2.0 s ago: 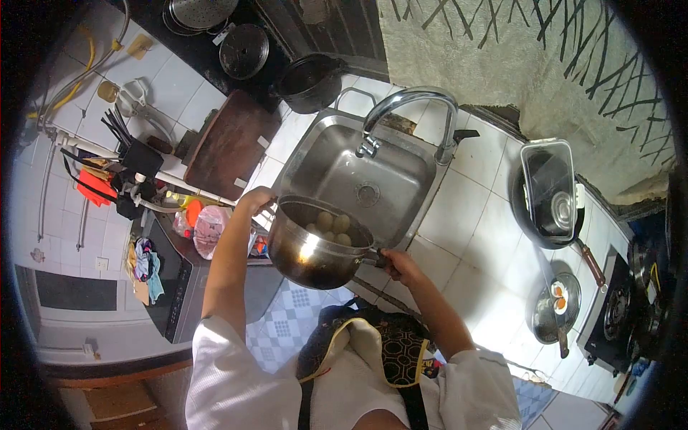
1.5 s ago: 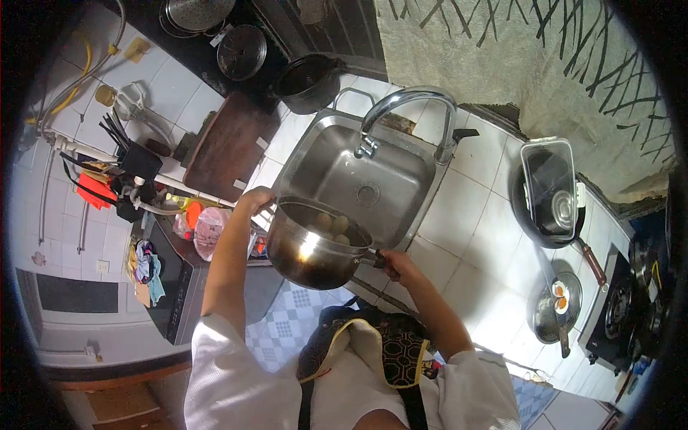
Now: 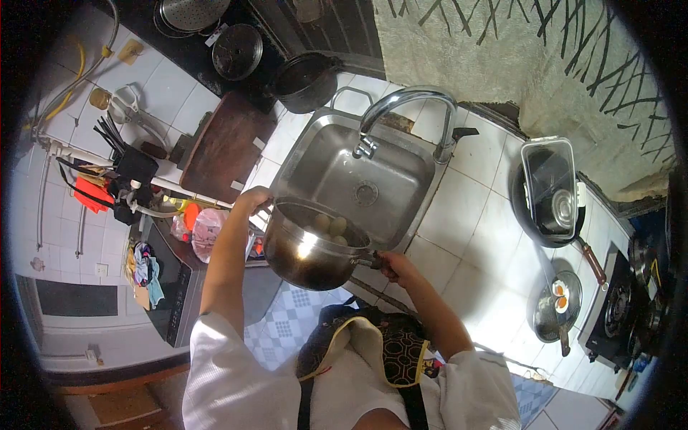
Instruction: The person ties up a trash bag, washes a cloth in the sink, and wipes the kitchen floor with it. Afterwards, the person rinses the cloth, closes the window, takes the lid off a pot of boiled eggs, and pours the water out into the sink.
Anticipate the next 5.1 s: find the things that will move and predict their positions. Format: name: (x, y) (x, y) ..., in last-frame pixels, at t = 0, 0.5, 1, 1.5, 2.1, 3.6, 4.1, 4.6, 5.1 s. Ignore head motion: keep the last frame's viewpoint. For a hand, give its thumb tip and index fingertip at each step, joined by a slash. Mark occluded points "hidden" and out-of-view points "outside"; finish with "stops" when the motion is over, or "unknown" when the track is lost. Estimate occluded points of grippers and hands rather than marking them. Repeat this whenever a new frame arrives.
steel pot of boiled eggs: (316, 244) (316, 244) (315, 244) (318, 249) (430, 268) (458, 276) stops
left hand: (273, 194)/(271, 202) (272, 195)/(271, 202) (272, 194)/(272, 202) (272, 201)/(269, 212) (372, 230)/(369, 244) (410, 230)/(405, 243) (409, 227)/(404, 238) stops
right hand: (379, 251)/(382, 262) (379, 251)/(381, 262) (380, 251)/(383, 263) (382, 257)/(382, 267) (491, 287)/(486, 292) (507, 311)/(502, 313) stops

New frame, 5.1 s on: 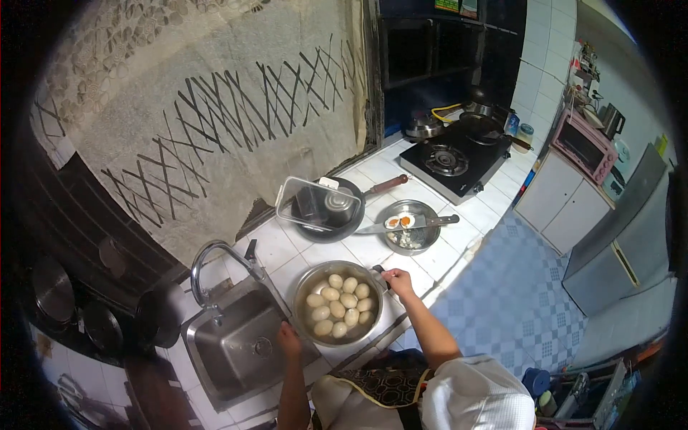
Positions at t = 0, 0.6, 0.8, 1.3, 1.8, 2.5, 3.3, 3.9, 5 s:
left hand: (283, 323)/(293, 333) (283, 324)/(292, 332) (283, 323)/(292, 331) (283, 323)/(293, 332) (284, 323)/(293, 332) (283, 324)/(293, 332) (281, 324)/(290, 326) (331, 390)/(330, 386) outside
right hand: (383, 273)/(385, 278) (383, 274)/(385, 277) (383, 273)/(385, 277) (383, 274)/(384, 277) (383, 274)/(385, 278) (383, 274)/(384, 277) (400, 285)/(405, 285) (397, 386)/(401, 381) outside

